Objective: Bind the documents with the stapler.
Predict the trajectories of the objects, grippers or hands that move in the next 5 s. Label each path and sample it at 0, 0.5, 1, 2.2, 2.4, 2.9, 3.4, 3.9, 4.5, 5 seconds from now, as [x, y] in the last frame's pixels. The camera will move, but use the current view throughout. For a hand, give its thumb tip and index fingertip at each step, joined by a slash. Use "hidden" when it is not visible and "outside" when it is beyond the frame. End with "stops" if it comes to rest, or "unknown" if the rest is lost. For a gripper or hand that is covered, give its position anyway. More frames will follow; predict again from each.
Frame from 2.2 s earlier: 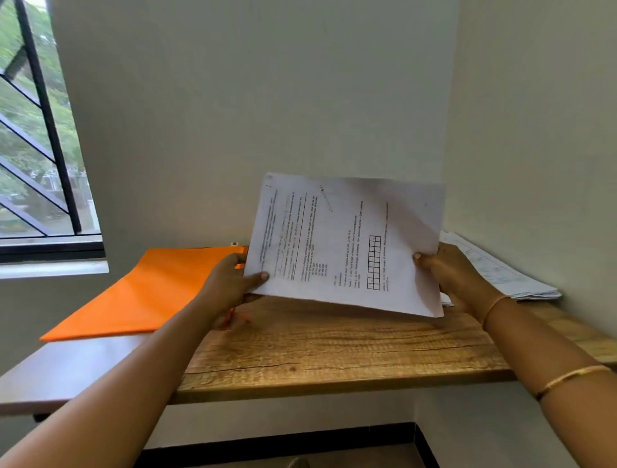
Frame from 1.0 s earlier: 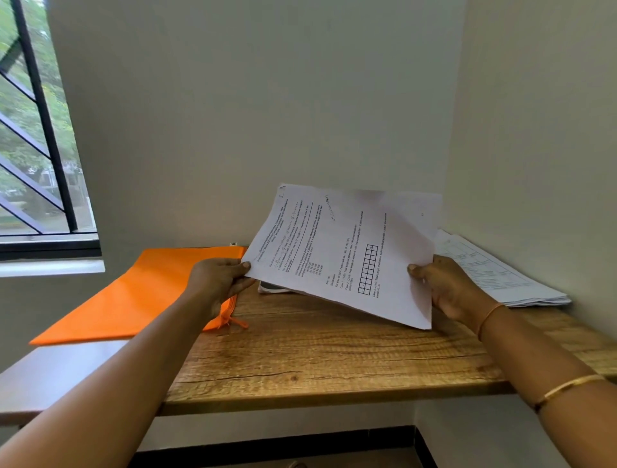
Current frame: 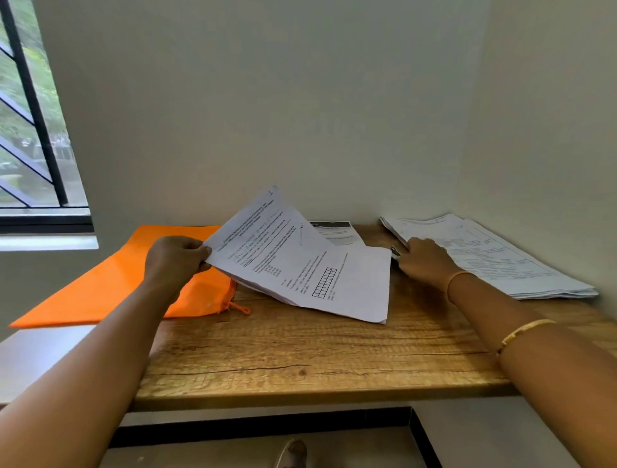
set of printed sheets with a small grid: [301, 265] [303, 266] [308, 274] [316, 275] [321, 275] [329, 273] [328, 277] stops
blue and silver stapler: [396, 254] [397, 232] [304, 219] [266, 232] [271, 221] [250, 206] [251, 222] [249, 228] [250, 238] [254, 237]
left hand: [206, 246]/[205, 247] [202, 243]/[207, 249] [215, 245]/[220, 249] [227, 237]/[236, 239] [228, 237]/[238, 241] [229, 236]/[238, 241] [229, 233]/[239, 231] stops
right hand: [397, 254]/[406, 252] [398, 241]/[414, 231] [300, 232]/[288, 216] [260, 226]/[261, 247] [263, 212]/[255, 218] [252, 202]/[247, 192] [244, 225]/[232, 197] [240, 232]/[243, 208] [243, 241]/[239, 216] [244, 239]/[247, 224]

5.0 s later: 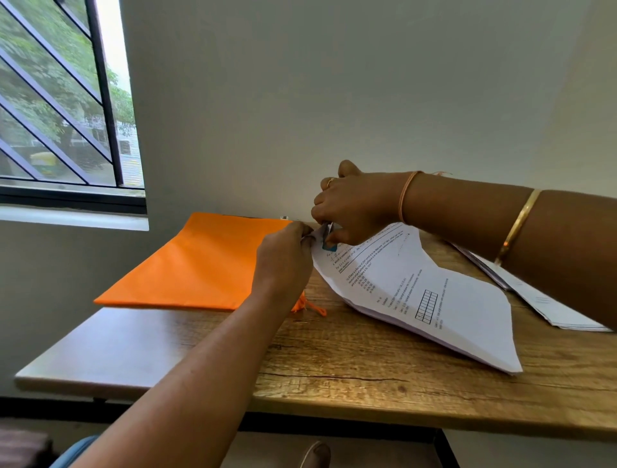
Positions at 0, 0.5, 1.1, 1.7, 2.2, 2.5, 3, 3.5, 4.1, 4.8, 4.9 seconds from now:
set of printed sheets with a small grid: [410, 288] [412, 289] [412, 291] [411, 296] [411, 298] [408, 296] [386, 288] [363, 297] [352, 295] [350, 271] [363, 263]
blue and silver stapler: [330, 235] [328, 233] [324, 235] [323, 237] [321, 241] [318, 233] [341, 197] [397, 187] hidden hidden hidden
left hand: [302, 231]/[312, 229] [305, 231]/[309, 229] [306, 229]/[310, 230] [331, 246]/[318, 228] [327, 250]/[311, 243] [326, 243]/[313, 231] [322, 252]/[302, 229] [302, 245]/[298, 231] [294, 243]/[288, 228] [291, 236]/[280, 226] [294, 234]/[285, 225]
right hand: [322, 237]/[321, 221] [319, 236]/[326, 223] [319, 234]/[326, 220] [319, 236]/[329, 221] [321, 241]/[319, 223] [315, 232]/[321, 218] [337, 194]/[342, 182] [394, 181]/[404, 180] [467, 276]/[488, 266] [440, 241]/[438, 259] [431, 251]/[426, 261]

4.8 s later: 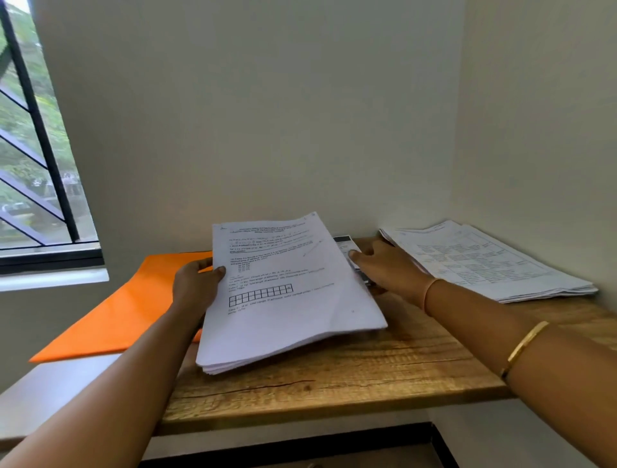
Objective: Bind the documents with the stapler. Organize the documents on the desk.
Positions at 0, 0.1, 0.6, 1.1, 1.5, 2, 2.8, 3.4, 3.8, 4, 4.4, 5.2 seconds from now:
set of printed sheets with a small grid: [284, 288] [288, 279] [322, 257] [316, 263] stops
sheet printed with a large table: [492, 262] [492, 262] [492, 262] [492, 262] [492, 262] [492, 262] [492, 262] [486, 257] [465, 251] [447, 224] [378, 197] [311, 214]
bundle of papers with sheet headed 2754: hidden hidden hidden hidden hidden hidden hidden [479, 262] [458, 255] [441, 227] [374, 200] [312, 217]
left hand: [223, 265]/[216, 257] [226, 262]/[221, 256] [275, 269]/[273, 264] [289, 265]/[286, 263] [298, 266]/[288, 252] [377, 243]/[373, 235] [453, 272]/[445, 233] [462, 270]/[458, 260] [444, 258]/[430, 244] [420, 234]/[408, 220] [335, 215]/[325, 197] [279, 254]/[277, 238]
right hand: [351, 247]/[357, 263] [346, 258]/[346, 267] [378, 250]/[378, 247] [356, 256]/[358, 255] [373, 241]/[378, 244] [475, 250]/[479, 243] [499, 272]/[499, 262] [492, 273]/[495, 267] [487, 258]/[491, 249] [474, 233]/[487, 225] [419, 219]/[415, 217] [361, 238]/[355, 227]

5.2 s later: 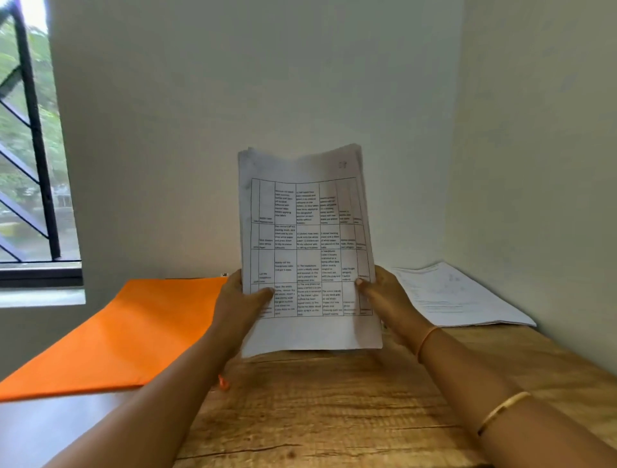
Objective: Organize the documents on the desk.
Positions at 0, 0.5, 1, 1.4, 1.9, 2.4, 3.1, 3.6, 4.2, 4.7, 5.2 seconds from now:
blue and silver stapler: hidden hidden [419, 345] [465, 359] [477, 351] stops
sheet printed with a large table: [307, 251] [283, 272] [270, 274] [273, 280] [279, 277] [281, 269] [332, 292] [338, 310] [321, 341] stops
text sheet with a thin grey header: hidden hidden hidden hidden hidden hidden [230, 267] [195, 262] [255, 273] [277, 273] [290, 271]
bundle of papers with sheet headed 2754: [307, 253] [283, 277] [269, 276] [272, 278] [280, 278] [278, 277] [228, 269] [195, 263] [253, 274] [274, 276] [269, 280]
left hand: [270, 290]/[269, 273] [246, 289]/[250, 286] [233, 291]/[235, 283] [238, 296]/[239, 288] [246, 294]/[248, 285] [244, 288]/[247, 278] [192, 273]/[194, 272] [165, 279]/[160, 278] [206, 277]/[209, 275] [230, 279]/[232, 275] [227, 278]/[231, 278]
right hand: [357, 277]/[350, 266] [332, 284]/[327, 291] [382, 326]/[380, 324] [420, 351]/[414, 337] [330, 270]/[334, 276] [334, 284]/[332, 285] [381, 298]/[377, 302] [381, 309]/[387, 299] [323, 310]/[325, 302] [324, 287]/[329, 289] [348, 284]/[347, 297]

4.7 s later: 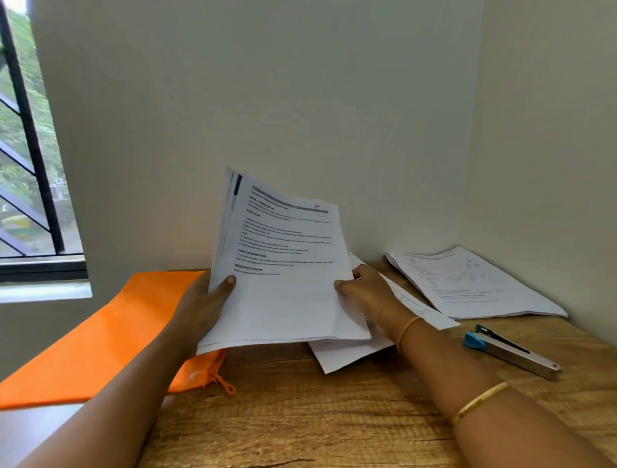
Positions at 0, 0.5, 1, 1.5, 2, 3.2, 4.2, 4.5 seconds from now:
text sheet with a thin grey header: [284, 265] [297, 262] [360, 302] [355, 308] [353, 320] hidden hidden hidden
sheet headed 2644 with dark bands: hidden [236, 247] [225, 248] [195, 250] [251, 258] [335, 297] [351, 318] [357, 344]
sheet with two thin black bars: hidden hidden hidden hidden hidden [228, 256] [244, 254] [271, 258]
bundle of papers with sheet headed 2754: [281, 267] [276, 272] [225, 250] [195, 251] [251, 260] [228, 257] [242, 256] [268, 260]
left hand: [234, 272]/[236, 267] [231, 272]/[235, 271] [180, 266]/[183, 262] [171, 271]/[167, 270] [206, 270]/[207, 265] [192, 269]/[190, 265] [196, 267]/[195, 264] [218, 266]/[218, 258]
right hand: [335, 278]/[340, 280] [360, 274]/[359, 288] [407, 286]/[401, 270] [395, 291]/[387, 268] [361, 254]/[375, 240] [396, 275]/[392, 276] [389, 281]/[396, 273] [354, 259]/[349, 271]

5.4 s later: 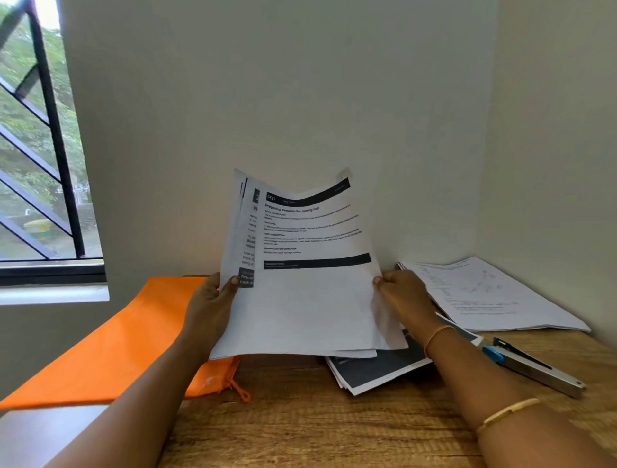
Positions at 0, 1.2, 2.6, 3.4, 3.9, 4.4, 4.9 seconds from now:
sheet with two thin black bars: [310, 270] [376, 329] [360, 369] [360, 369] [360, 369] hidden hidden
sheet headed 3639: hidden [258, 258] [302, 265] [388, 313] [378, 324] [366, 328] [366, 328]
bundle of papers with sheet headed 2754: [289, 275] [256, 260] [296, 267] [239, 256] [213, 244] [245, 240] [298, 248]
left hand: [236, 273]/[243, 270] [203, 274]/[208, 275] [232, 268]/[247, 267] [181, 272]/[189, 279] [160, 268]/[170, 279] [184, 264]/[194, 269] [229, 262]/[235, 280]
right hand: [380, 279]/[379, 299] [410, 316]/[418, 297] [356, 285]/[358, 289] [431, 289]/[427, 291] [420, 291]/[418, 287] [396, 270]/[407, 267] [354, 263]/[357, 275]

